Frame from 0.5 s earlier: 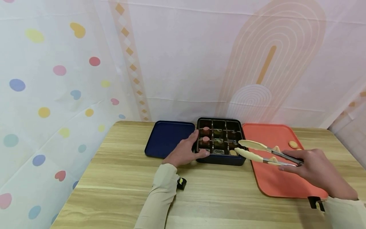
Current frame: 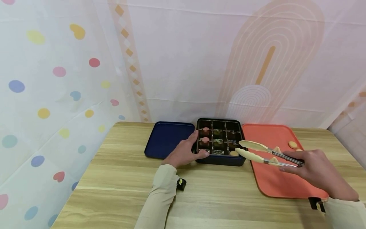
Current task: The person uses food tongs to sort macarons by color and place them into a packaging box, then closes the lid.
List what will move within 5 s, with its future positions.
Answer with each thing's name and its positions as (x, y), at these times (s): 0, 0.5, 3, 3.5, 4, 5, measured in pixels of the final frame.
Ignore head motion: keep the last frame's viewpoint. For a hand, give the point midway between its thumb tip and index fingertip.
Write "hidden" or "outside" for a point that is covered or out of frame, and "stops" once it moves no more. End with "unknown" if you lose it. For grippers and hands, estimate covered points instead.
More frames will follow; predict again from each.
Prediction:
metal tongs with cream tips: (267, 156) (269, 155) hidden hidden hidden (277, 147)
yellow macaron: (299, 150) (299, 150) hidden hidden hidden (252, 135)

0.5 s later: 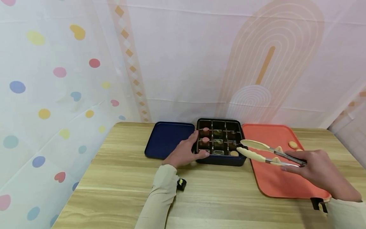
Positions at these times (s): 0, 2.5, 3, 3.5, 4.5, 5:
metal tongs with cream tips: (269, 155) hidden hidden hidden (277, 147) (266, 144)
yellow macaron: (300, 150) hidden hidden hidden (252, 135) (241, 132)

